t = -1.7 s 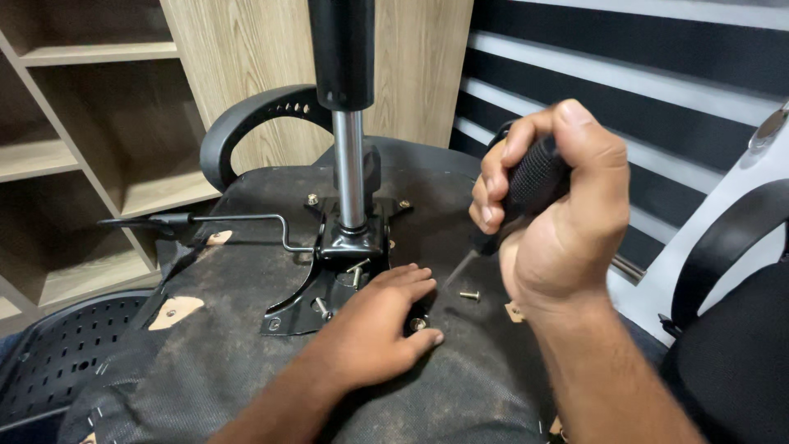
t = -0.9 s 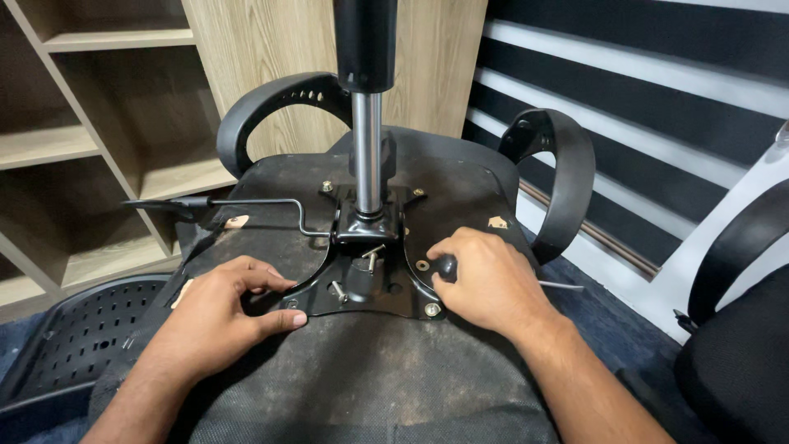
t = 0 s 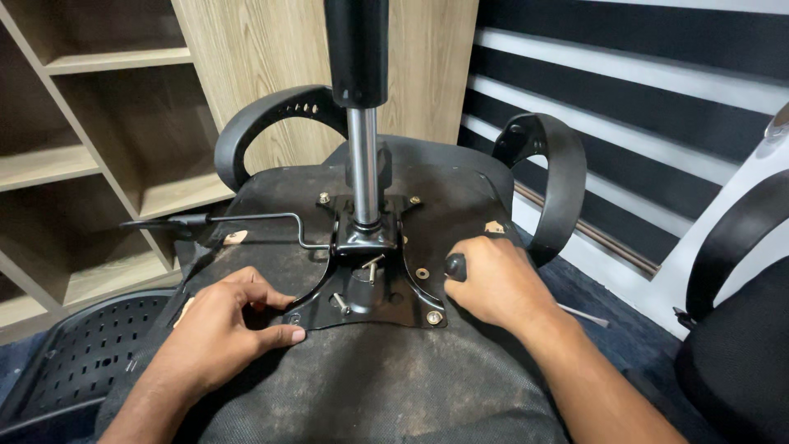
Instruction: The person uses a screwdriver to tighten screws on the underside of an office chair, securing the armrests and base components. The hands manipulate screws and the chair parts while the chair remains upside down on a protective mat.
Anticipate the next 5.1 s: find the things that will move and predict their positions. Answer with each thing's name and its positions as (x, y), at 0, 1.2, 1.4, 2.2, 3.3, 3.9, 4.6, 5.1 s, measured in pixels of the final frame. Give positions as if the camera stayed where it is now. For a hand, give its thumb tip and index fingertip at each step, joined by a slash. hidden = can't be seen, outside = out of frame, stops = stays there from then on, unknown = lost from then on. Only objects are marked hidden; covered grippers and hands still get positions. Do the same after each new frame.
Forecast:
black-handled screwdriver: (487, 277) (315, 275) (322, 279) (333, 293) (339, 281) (361, 260) (415, 261) (515, 282)
silver screw: hidden (269, 288) (271, 291) (284, 303) hidden (300, 304) stops
small metal washer: (422, 273) (247, 318) hidden hidden hidden (302, 304) (296, 306) (296, 306)
left hand: (306, 336)/(292, 300) (290, 311)/(299, 308) (284, 307)/(299, 304) (281, 309)/(292, 305) (297, 310)/(304, 292) (292, 303)/(302, 307) (301, 305)/(306, 293) (309, 313)/(307, 289)
right hand: (450, 280)/(452, 266) (273, 297)/(283, 283) (273, 296)/(280, 283) (281, 325)/(302, 298) (290, 302)/(302, 287) (332, 277)/(333, 270) (374, 267)/(381, 263) (469, 275)/(476, 271)

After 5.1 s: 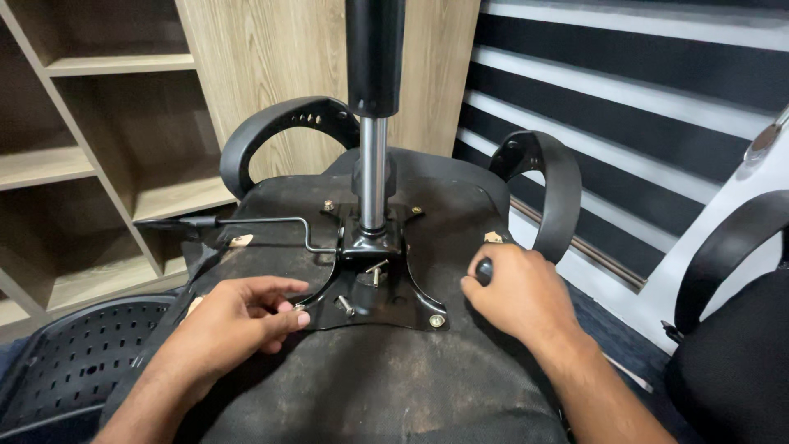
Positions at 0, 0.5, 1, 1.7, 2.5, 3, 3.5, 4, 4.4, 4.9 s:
black-handled screwdriver: (512, 290) (571, 265) (568, 256) (574, 247) (581, 251) (576, 248) (571, 244) (564, 241) (389, 172) (320, 217)
black office chair with gas lift: (372, 261) (386, 260) (385, 269) (384, 274) (385, 290) (365, 303) (379, 269) (393, 267) (389, 279) (389, 279)
silver screw: (300, 308) (310, 328) stops
small metal washer: (300, 310) (310, 327) stops
left hand: (312, 316)/(310, 293) (206, 253)/(185, 262) (162, 167)/(203, 189) (209, 190)/(220, 198) (162, 195)/(220, 210) (127, 226)/(196, 223) (234, 265)/(243, 292) (251, 283)/(214, 255) (277, 313)/(280, 276) (314, 311)/(324, 286)
right hand: (468, 282)/(475, 278) (531, 269)/(563, 270) (540, 249)/(583, 241) (543, 252)/(580, 241) (547, 261)/(579, 252) (541, 261)/(578, 250) (527, 273)/(559, 289) (535, 255)/(569, 235) (354, 165)/(392, 151) (303, 102)/(309, 106)

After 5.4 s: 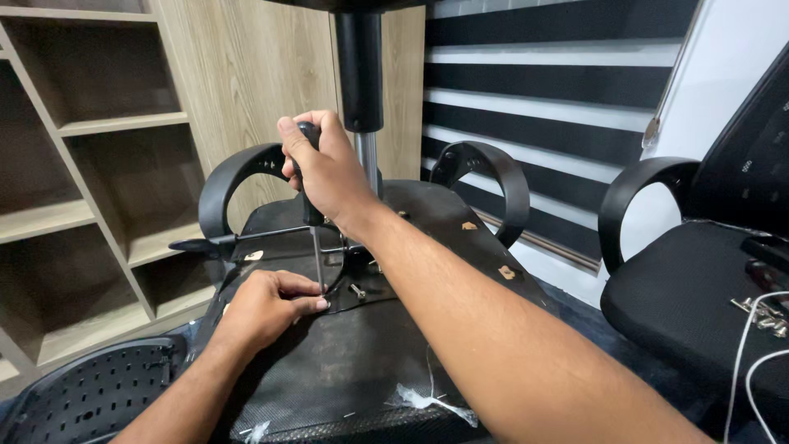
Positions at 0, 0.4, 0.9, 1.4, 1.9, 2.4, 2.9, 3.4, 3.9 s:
black-handled screwdriver: (313, 207) (316, 215) (307, 217) (280, 226) (299, 215) (305, 219) (300, 218) (303, 221) (305, 222)
left hand: (322, 306)/(318, 291) (332, 311)/(324, 299) (332, 313)/(322, 294) (345, 277)/(343, 273) (341, 291)/(348, 275) (342, 291)/(348, 280) (344, 289)/(349, 278) stops
right hand: (284, 123)/(292, 129) (289, 128)/(296, 133) (268, 128)/(274, 136) (227, 136)/(230, 152) (249, 134)/(251, 136) (271, 141)/(262, 128) (272, 149)/(251, 133) (266, 147)/(256, 134) (258, 157)/(262, 138)

